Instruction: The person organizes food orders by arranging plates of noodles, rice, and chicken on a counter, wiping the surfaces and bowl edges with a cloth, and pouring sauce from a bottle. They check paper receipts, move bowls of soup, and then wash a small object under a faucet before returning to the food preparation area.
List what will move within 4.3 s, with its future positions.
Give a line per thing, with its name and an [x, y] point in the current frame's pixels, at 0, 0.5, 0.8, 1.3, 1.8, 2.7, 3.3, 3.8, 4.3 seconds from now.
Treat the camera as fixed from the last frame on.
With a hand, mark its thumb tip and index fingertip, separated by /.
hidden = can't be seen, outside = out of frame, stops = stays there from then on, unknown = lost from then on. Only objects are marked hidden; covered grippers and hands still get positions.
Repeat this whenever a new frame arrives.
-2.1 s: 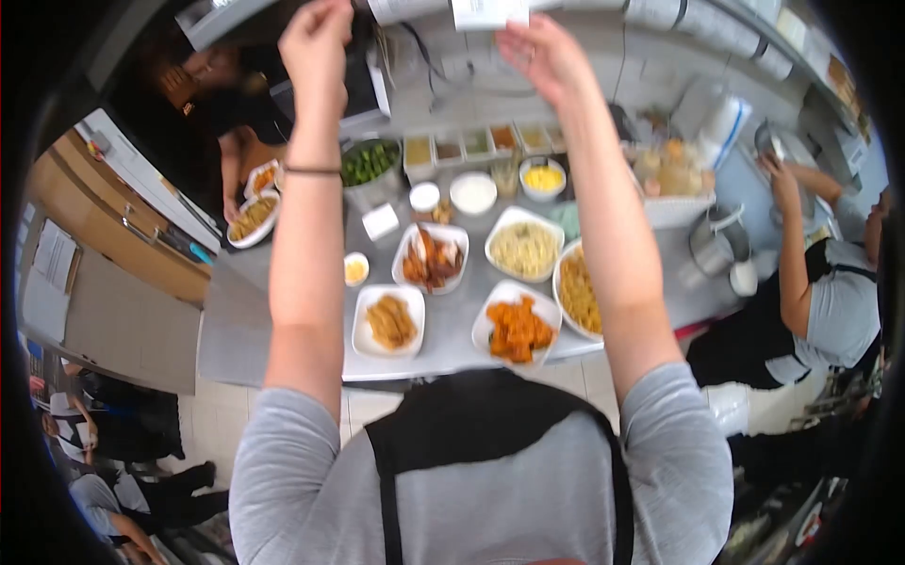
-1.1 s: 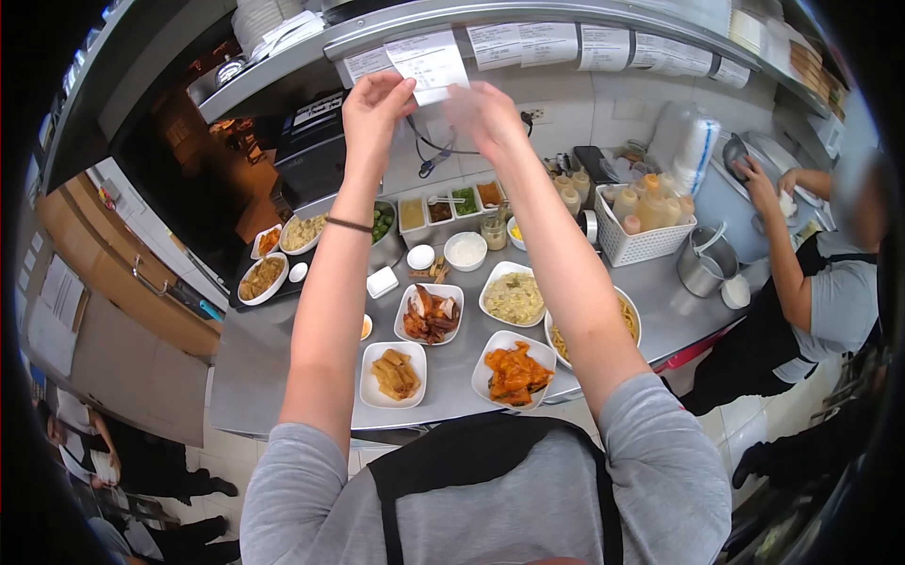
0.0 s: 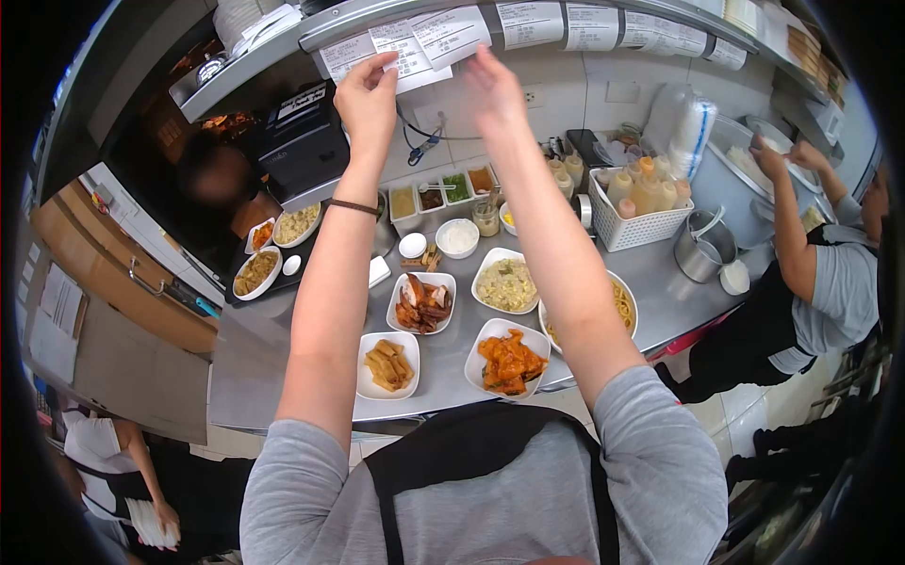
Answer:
large white bowl of noodles: [597, 311] [597, 311] [597, 311] [597, 311] [597, 311] [542, 256] [555, 281] [613, 311] [602, 301]
green cloth: [551, 249] [551, 249] [551, 249] [551, 249] [551, 249] [578, 246] [599, 244] [574, 262] [588, 244]
short paper receipt: [532, 24] [525, 30] [520, 34] [513, 41] hidden hidden hidden hidden hidden

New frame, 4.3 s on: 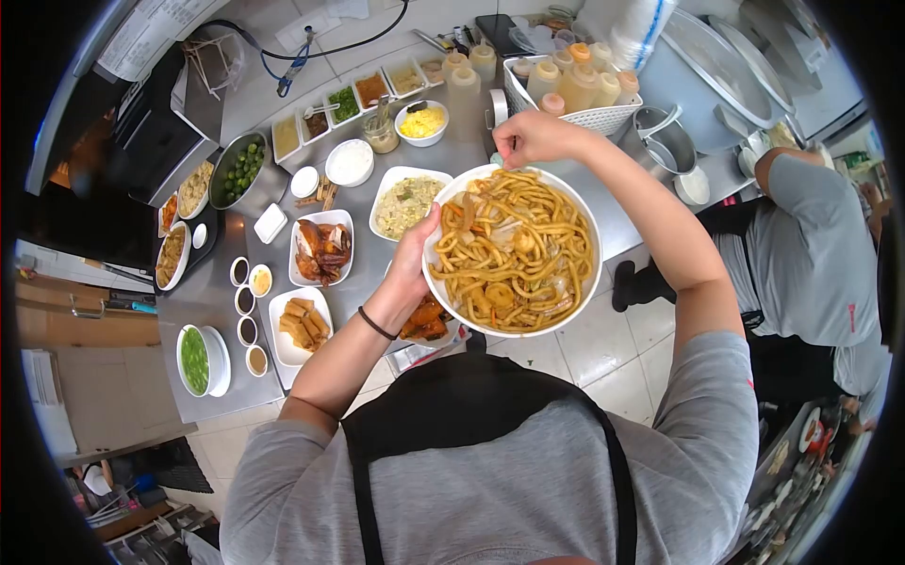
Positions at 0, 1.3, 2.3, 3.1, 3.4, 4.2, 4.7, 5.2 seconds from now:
large white bowl of noodles: [512, 251] [506, 171] [459, 228] hidden hidden [474, 169] [504, 145] [444, 136]
green cloth: [499, 160] [566, 253] [561, 260] [572, 221] [578, 198] [564, 242] [565, 240] [593, 247]
left hand: [437, 199]/[466, 201] [441, 146]/[464, 142] [395, 191]/[428, 194] unknown
right hand: [510, 161]/[515, 151] [581, 234]/[573, 225] [536, 147]/[505, 168] [541, 142]/[535, 132] [541, 136]/[545, 135] [578, 179]/[573, 164] [571, 208]/[566, 195] [637, 216]/[641, 208]

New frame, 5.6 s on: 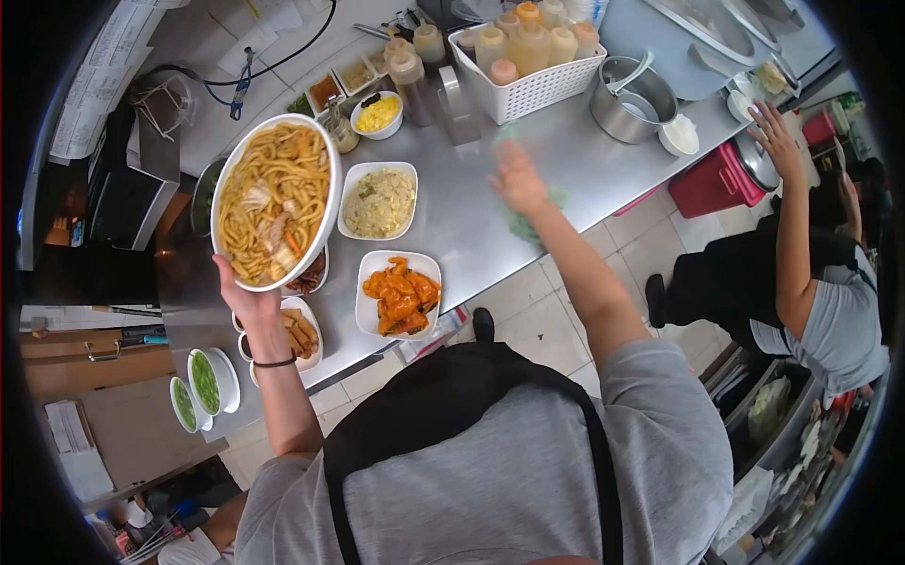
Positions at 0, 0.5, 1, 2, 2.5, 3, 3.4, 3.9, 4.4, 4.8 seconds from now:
large white bowl of noodles: [276, 202] [236, 259] [219, 277] [243, 268] [240, 266] [239, 274] [241, 274] [243, 273] [261, 254] [275, 249]
green cloth: [529, 205] [538, 234] [491, 275] [471, 232] [460, 211] stops
left hand: [218, 252]/[237, 223] [194, 310]/[207, 282] [183, 321]/[197, 298] [204, 299]/[220, 277] [205, 299]/[218, 279] [204, 307]/[217, 286] [205, 308]/[218, 287] [206, 306]/[220, 284] [217, 283]/[233, 264] [222, 268]/[246, 248]
right hand: [494, 172]/[500, 147] [560, 182]/[556, 182] [523, 280]/[505, 267] [310, 117]/[313, 109] [258, 104]/[262, 105] [273, 137]/[275, 135] [270, 141]/[272, 139] [270, 131]/[271, 127] [219, 225]/[212, 220] [231, 241]/[221, 237]

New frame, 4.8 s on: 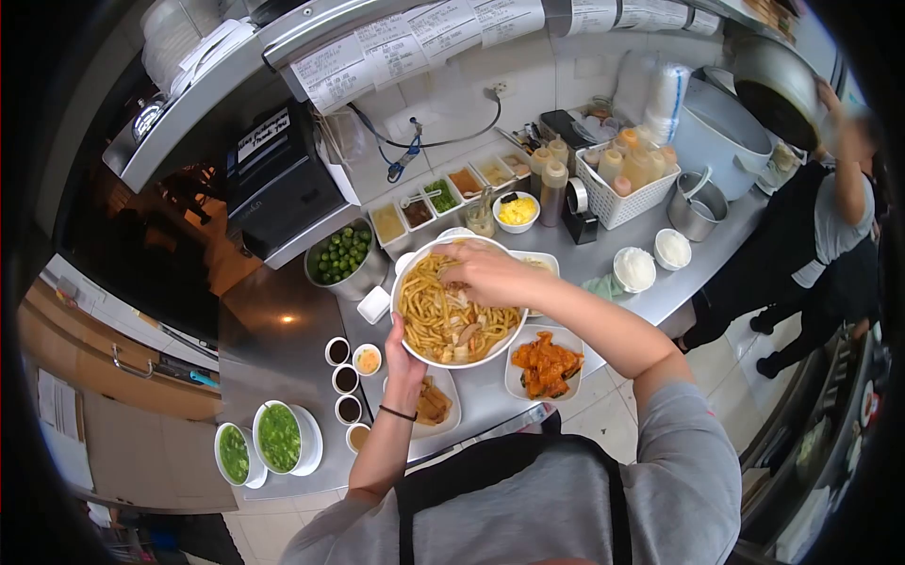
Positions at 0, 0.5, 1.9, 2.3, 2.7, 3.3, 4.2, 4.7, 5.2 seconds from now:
large white bowl of noodles: [458, 302] [434, 408] [424, 474] [436, 486] [438, 489] [436, 487] [298, 375] [264, 335] [262, 329]
wooden clothespin: hidden hidden hidden hidden hidden hidden [270, 329] [243, 320] [240, 312]
left hand: [393, 309]/[418, 297] [376, 441]/[399, 419] [395, 526]/[402, 494] [411, 535]/[411, 501] [406, 535]/[412, 504] [385, 531]/[395, 503] [263, 410]/[272, 391] [247, 354]/[255, 341] [250, 340]/[249, 344]
right hand: [456, 275]/[447, 268] [677, 353]/[674, 349] [576, 359]/[571, 356] [560, 362]/[556, 356] [564, 359]/[562, 354] [562, 390]/[567, 395] [415, 317]/[418, 295] [575, 298]/[582, 293] [636, 240]/[639, 237]

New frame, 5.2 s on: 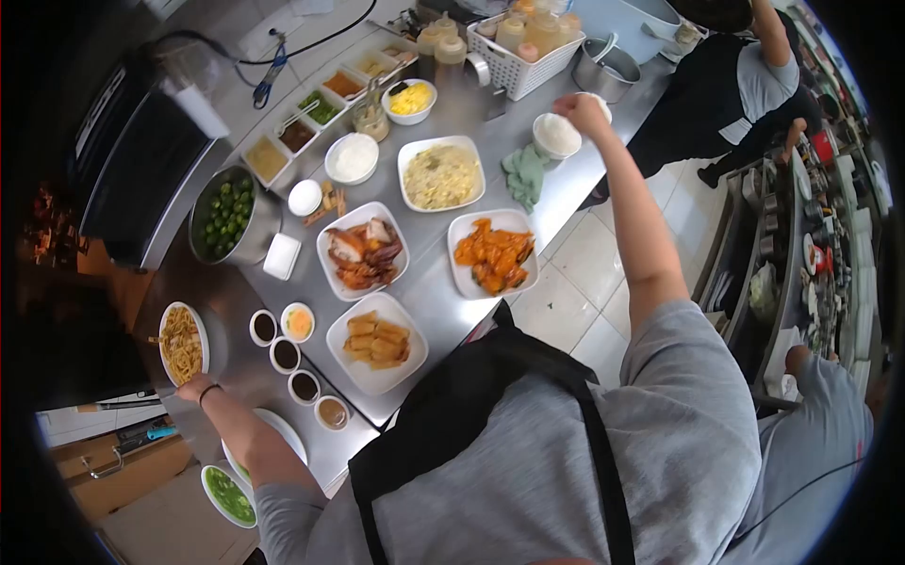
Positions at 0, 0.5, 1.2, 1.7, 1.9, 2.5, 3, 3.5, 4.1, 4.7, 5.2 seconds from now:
square white bowl of fried rice: [441, 174] [441, 174] [445, 164] [445, 165] [445, 165] [445, 164] [447, 163] [412, 187] [216, 311] [221, 297] [221, 297]
white plate of orange glazed chicken: [493, 254] [493, 254] [493, 254] [493, 254] [493, 254] [493, 254] [493, 254] [493, 254] [493, 254] [493, 254] [478, 235]
metal spoon: hidden [601, 54] [534, 60] [466, 135] [473, 120] [510, 120] [607, 62] hidden hidden hidden hidden
left hand: [177, 364]/[179, 369] [418, 221]/[407, 221] [407, 184]/[404, 179] [398, 174]/[400, 169] [397, 173]/[398, 168] [402, 171]/[397, 165] [410, 167]/[411, 171] [385, 223]/[386, 216] [214, 336]/[211, 330] [396, 243]/[393, 235] [433, 239]/[432, 229]
right hand: [556, 106]/[556, 103] [596, 50]/[598, 55] [568, 82]/[555, 71] [491, 133]/[476, 134] [500, 123]/[484, 121] [533, 135]/[519, 129] [615, 63]/[616, 61] [596, 61]/[594, 55] [537, 175]/[535, 172] [516, 172]/[513, 172] [515, 161]/[512, 158]

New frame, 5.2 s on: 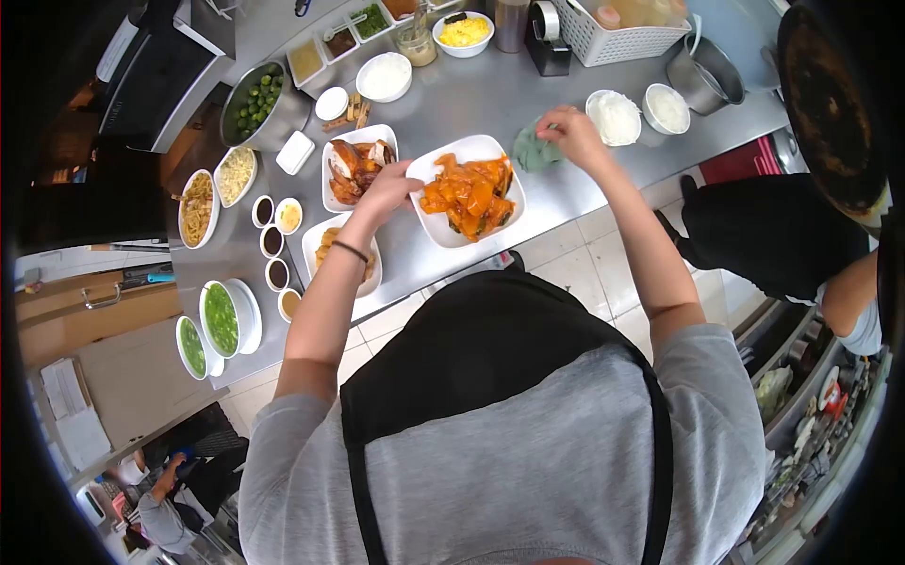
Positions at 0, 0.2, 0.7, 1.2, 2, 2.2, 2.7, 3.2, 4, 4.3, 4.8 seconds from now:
green cloth: [534, 147] [515, 130] [533, 134] [541, 139] [525, 141] [509, 133] [532, 142] [521, 148] [481, 151] [500, 148] [500, 148]
white plate of orange glazed chicken: [467, 192] [460, 178] [472, 170] [469, 162] [460, 167] [457, 168] [460, 162] [430, 139] [437, 72] [356, 120] [317, 111]
left hand: [421, 180]/[429, 169] [411, 174]/[419, 160] [422, 173]/[431, 155] [422, 169]/[429, 152] [421, 179]/[425, 161] [418, 179]/[422, 159] [425, 177]/[425, 156] [386, 169]/[390, 146] [398, 113]/[405, 105] [324, 160]/[325, 141] [293, 149]/[296, 136]
right hand: [544, 128]/[542, 123] [510, 103]/[506, 98] [478, 108]/[483, 107] [501, 119]/[510, 115] [512, 134]/[503, 131] [512, 141]/[499, 137] [519, 140]/[517, 136] [534, 118]/[536, 118] [500, 125]/[501, 116] [482, 50]/[483, 45] outside

